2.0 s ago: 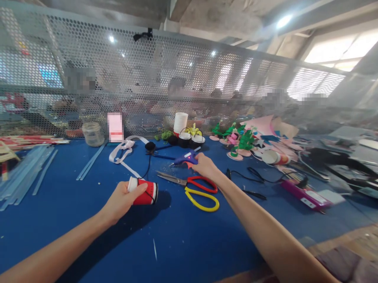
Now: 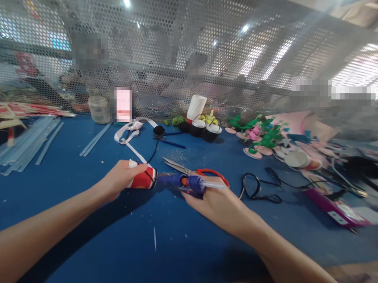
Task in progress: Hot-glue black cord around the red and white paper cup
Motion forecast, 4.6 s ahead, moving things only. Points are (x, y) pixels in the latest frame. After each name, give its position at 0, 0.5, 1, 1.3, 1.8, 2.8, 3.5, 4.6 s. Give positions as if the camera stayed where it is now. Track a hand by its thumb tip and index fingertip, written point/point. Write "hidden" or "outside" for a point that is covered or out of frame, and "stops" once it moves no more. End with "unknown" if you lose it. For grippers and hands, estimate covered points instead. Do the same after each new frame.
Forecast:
blue hot glue gun: (185, 182) (185, 180) (186, 182) (185, 183) (185, 182) (187, 176) (185, 170) (186, 177)
right hand: (188, 190)/(185, 192) (188, 187)/(188, 192) (189, 189)/(188, 194) (189, 191)/(190, 195) (189, 190)/(186, 192) (189, 186)/(194, 193) (186, 181)/(193, 191) (187, 186)/(192, 192)

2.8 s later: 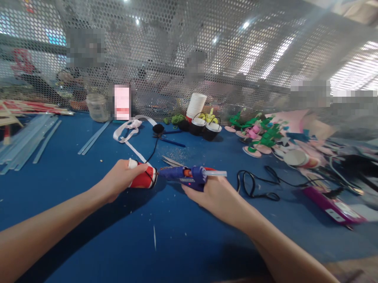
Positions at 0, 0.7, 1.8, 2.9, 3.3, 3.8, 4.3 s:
blue hot glue gun: (187, 175) (184, 169) (186, 175) (185, 178) (186, 175) (182, 168) (183, 171)
right hand: (189, 185)/(194, 191) (185, 179)/(192, 190) (186, 185)/(191, 191) (187, 187)/(189, 193) (188, 186)/(191, 191) (184, 178)/(191, 189) (186, 181)/(189, 188)

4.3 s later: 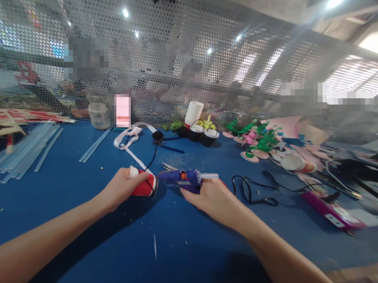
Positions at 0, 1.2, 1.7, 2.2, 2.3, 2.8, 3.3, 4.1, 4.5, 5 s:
red and white paper cup: (143, 183) (143, 184) (143, 183) (145, 179) (145, 178) (156, 180) (155, 170) (152, 173) stops
blue hot glue gun: (183, 178) (184, 177) (182, 170) (199, 151) (198, 152) (211, 159) stops
black cord strand: (152, 162) (152, 162) (152, 161) (153, 157) (153, 156) (156, 158) (158, 152) (173, 159) stops
right hand: (186, 187)/(189, 194) (186, 188)/(190, 195) (180, 182)/(186, 188) (199, 151)/(202, 163) (198, 153)/(201, 164) (168, 154)/(167, 163) (157, 163)/(159, 166) (173, 145)/(169, 143) stops

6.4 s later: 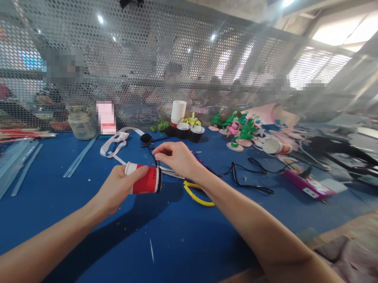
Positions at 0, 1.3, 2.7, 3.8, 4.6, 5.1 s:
red and white paper cup: (144, 178) (141, 179) (140, 193) (146, 202) (142, 208) (141, 205)
black cord strand: (158, 164) (156, 165) (152, 169) (143, 163) (139, 172) (137, 173)
ball of black cord: (146, 138) (146, 138) (146, 138) (146, 138) (139, 132) (142, 134)
left hand: (152, 168)/(148, 178) (147, 163)/(147, 170) (148, 184)/(150, 187) (157, 194)/(153, 202) (154, 197)/(154, 209) (151, 194)/(151, 202)
right hand: (157, 155)/(152, 155) (154, 163)/(149, 163) (163, 171)/(158, 177) (153, 162)/(139, 172) (138, 132)/(138, 129) unknown

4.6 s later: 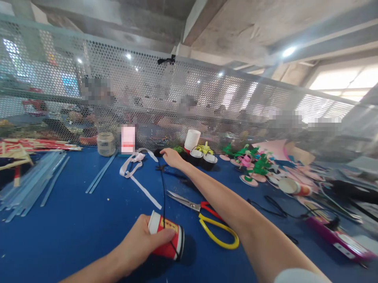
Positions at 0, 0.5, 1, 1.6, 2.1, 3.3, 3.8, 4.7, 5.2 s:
red and white paper cup: (166, 237) (165, 234) (163, 227) (156, 214) (152, 215) hidden hidden (153, 216) (154, 216)
blue hot glue gun: (207, 188) (207, 188) (207, 188) (202, 173) (197, 210) (196, 226) (197, 225) (197, 220) (198, 217)
black cord strand: (164, 197) (162, 197) (164, 194) (165, 189) (164, 194) hidden hidden (165, 195) (165, 195)
left hand: (180, 228)/(176, 241) (176, 224)/(174, 231) (173, 218)/(172, 224) (166, 205)/(163, 212) (163, 206)/(158, 213) unknown

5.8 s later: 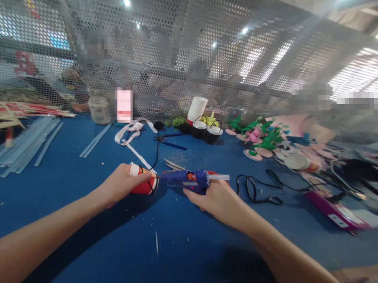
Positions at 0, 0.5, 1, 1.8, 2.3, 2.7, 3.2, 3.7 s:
blue hot glue gun: (189, 178) (186, 174) (185, 175) (188, 181) (187, 181) (188, 184) (187, 193) (186, 193)
right hand: (187, 189)/(193, 195) (186, 186)/(192, 193) (186, 186)/(190, 193) (189, 190)/(187, 195) (188, 189)/(187, 195) (190, 193)/(191, 200) (192, 201)/(194, 208) (192, 201)/(194, 208)

